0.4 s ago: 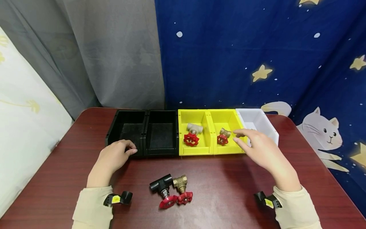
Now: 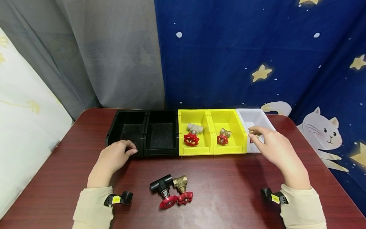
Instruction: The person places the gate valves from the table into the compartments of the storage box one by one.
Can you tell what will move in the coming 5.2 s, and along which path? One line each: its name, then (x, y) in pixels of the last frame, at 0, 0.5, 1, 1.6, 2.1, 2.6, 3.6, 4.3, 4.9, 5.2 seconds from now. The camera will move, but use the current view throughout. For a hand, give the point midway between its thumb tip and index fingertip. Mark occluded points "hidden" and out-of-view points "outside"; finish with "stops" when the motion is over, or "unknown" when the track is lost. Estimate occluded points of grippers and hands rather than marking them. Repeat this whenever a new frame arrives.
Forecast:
left hand: (132, 151) (132, 151) (132, 151) (130, 147) (126, 143) (139, 149) (159, 174) (170, 191) stops
right hand: (246, 133) (253, 134) (252, 142) (250, 148) stops

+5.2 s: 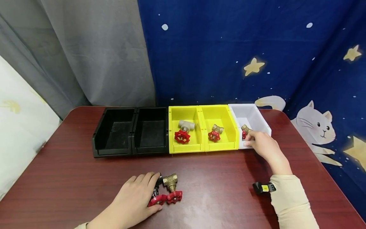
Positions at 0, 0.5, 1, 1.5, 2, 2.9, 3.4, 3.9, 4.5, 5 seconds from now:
black gate valve with red handwheel: (156, 191) (156, 191) (154, 189) (153, 181) (156, 168) (156, 145) (153, 136) (155, 132) (156, 135) (155, 136)
left hand: (157, 191) (157, 191) (155, 187) (155, 179) (159, 166) (158, 142) (155, 134) stops

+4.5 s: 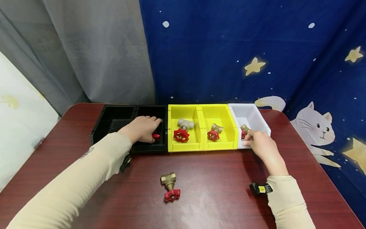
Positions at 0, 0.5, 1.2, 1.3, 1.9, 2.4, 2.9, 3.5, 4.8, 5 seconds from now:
left hand: (155, 130) (153, 131) (152, 132) (152, 132) (151, 131) (153, 138) (163, 156) (169, 174) (174, 189) (174, 189)

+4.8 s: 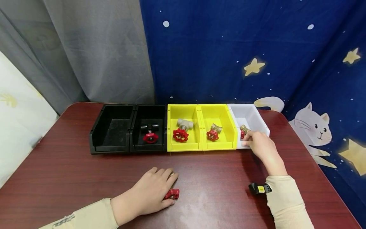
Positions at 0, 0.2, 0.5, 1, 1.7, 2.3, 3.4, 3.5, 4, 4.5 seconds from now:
brass gate valve with red handwheel: (171, 188) (171, 188) (171, 189) (168, 191) (159, 186) (145, 184) (121, 170) (118, 169) (111, 160) (107, 152)
left hand: (173, 189) (173, 188) (173, 190) (171, 191) (162, 184) (148, 181) (122, 166) (121, 165) (112, 156) (110, 148)

